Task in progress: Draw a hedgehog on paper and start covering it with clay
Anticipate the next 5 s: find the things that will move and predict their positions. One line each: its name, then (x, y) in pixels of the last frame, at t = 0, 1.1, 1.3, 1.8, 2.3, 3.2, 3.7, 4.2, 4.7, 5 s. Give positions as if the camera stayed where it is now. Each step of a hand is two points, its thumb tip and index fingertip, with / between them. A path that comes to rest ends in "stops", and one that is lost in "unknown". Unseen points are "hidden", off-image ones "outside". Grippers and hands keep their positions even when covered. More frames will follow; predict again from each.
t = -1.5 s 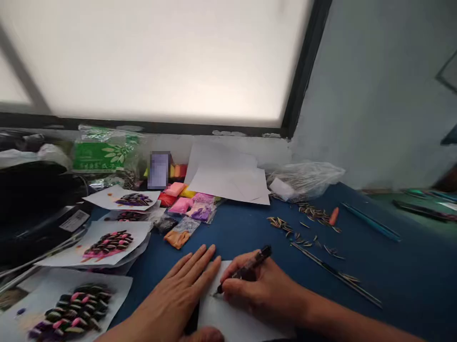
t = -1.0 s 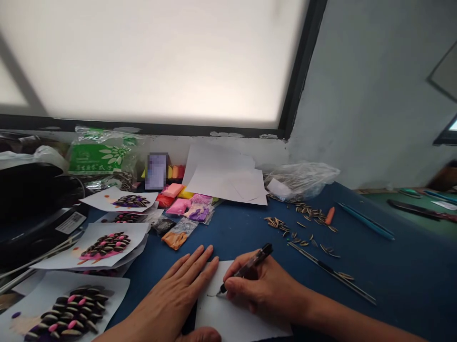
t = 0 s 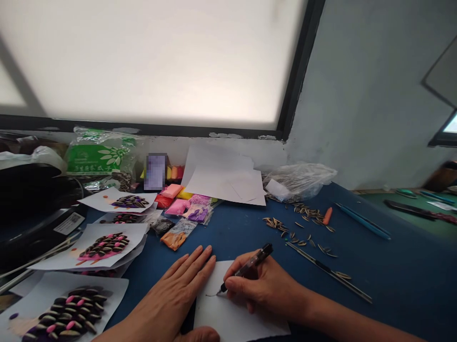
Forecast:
black pen: (246, 268) (250, 266) (250, 266) (251, 264) (252, 263) (252, 265) (252, 262) (254, 260) (260, 255) (266, 255)
right hand: (223, 281)/(223, 284) (226, 279)/(230, 283) (225, 278)/(230, 281) (226, 277)/(231, 280) (228, 273)/(232, 279) (227, 277)/(231, 280) (229, 270)/(232, 276) (231, 267)/(235, 274) (234, 262)/(238, 272) (240, 260)/(244, 270)

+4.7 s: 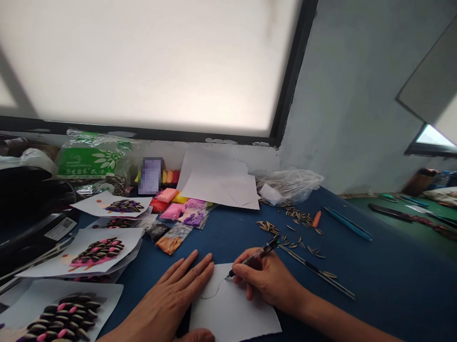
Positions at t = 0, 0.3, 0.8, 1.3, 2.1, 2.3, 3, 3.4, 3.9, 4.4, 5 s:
black pen: (253, 256) (259, 256) (270, 259) (283, 266) (291, 274) (291, 275) (291, 277) (295, 275) (245, 303) (240, 299) (240, 301)
right hand: (229, 264)/(233, 274) (235, 262)/(238, 272) (246, 262)/(250, 274) (259, 267)/(262, 278) (265, 276)/(268, 289) (265, 278)/(268, 291) (265, 279)/(269, 292) (265, 281)/(274, 291) (222, 310)/(218, 308) (215, 304)/(216, 304) (217, 306)/(216, 312)

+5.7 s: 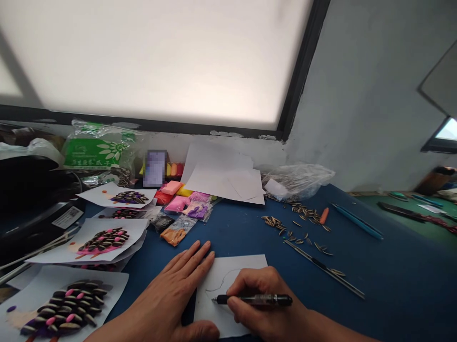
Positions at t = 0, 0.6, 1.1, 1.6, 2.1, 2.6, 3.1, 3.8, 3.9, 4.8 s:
black pen: (253, 299) (270, 300) (281, 295) (289, 286) (295, 280) (298, 274) (290, 282) (276, 297) (276, 300) (262, 288)
left hand: (215, 330)/(216, 255) (214, 333)/(216, 256) (215, 330)/(222, 263) (218, 329)/(224, 263) (218, 330)/(224, 264) (219, 331)/(223, 264) (214, 327)/(221, 257) (220, 334)/(225, 257) (222, 334)/(227, 261) (220, 337)/(226, 262)
right hand: (229, 303)/(229, 310) (247, 305)/(250, 313) (259, 297)/(261, 305) (268, 294)/(274, 303) (275, 289)/(286, 297) (277, 282)/(289, 292) (261, 279)/(258, 290) (241, 300)/(255, 311) (244, 301)/(257, 315) (236, 285)/(232, 290)

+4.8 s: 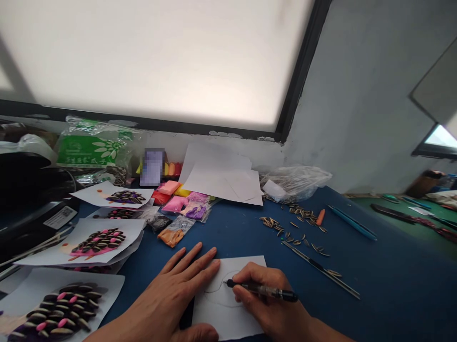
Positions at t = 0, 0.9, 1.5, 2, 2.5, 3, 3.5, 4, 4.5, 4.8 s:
black pen: (261, 290) (265, 290) (274, 306) (282, 310) (278, 312) (282, 307) (280, 306) (278, 309) (278, 308) (277, 304)
right hand: (235, 287)/(231, 292) (239, 284)/(240, 298) (243, 303)/(246, 316) (251, 305)/(258, 320) (248, 306)/(255, 321) (252, 301)/(259, 317) (249, 303)/(257, 317) (248, 313)/(255, 322) (248, 314)/(255, 323) (248, 310)/(256, 319)

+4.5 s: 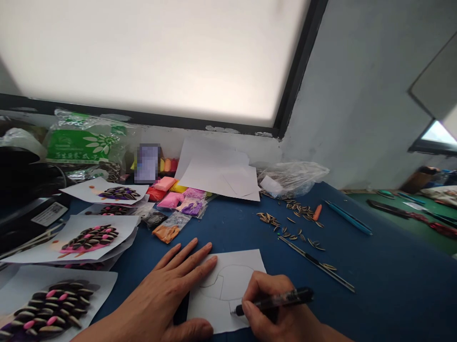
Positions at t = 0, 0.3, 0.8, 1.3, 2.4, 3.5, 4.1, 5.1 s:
black pen: (273, 302) (272, 298) (273, 299) (272, 292) (286, 283) (280, 288) (280, 290) (281, 284)
right hand: (243, 308)/(250, 317) (243, 304)/(251, 313) (244, 305)/(253, 313) (244, 295)/(253, 307) (257, 283)/(267, 297) (252, 288)/(260, 302) (256, 293)/(262, 306) (254, 289)/(262, 303)

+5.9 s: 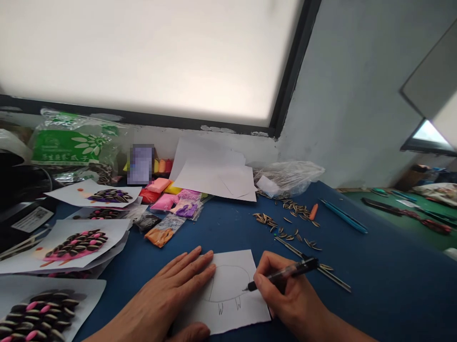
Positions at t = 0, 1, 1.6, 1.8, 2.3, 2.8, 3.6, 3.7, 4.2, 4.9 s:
black pen: (281, 276) (284, 271) (282, 269) (282, 270) (281, 270) (281, 272) (285, 271) (287, 272) (283, 273) (288, 257)
left hand: (210, 331)/(225, 268) (202, 324)/(220, 269) (204, 322)/(220, 268) unknown
right hand: (249, 275)/(262, 288) (256, 270)/(267, 285) (253, 267)/(263, 281) (254, 268)/(265, 282) (254, 269)/(265, 283) (253, 275)/(267, 285) (257, 272)/(267, 283) (257, 274)/(269, 284) (255, 272)/(266, 286) (263, 256)/(279, 274)

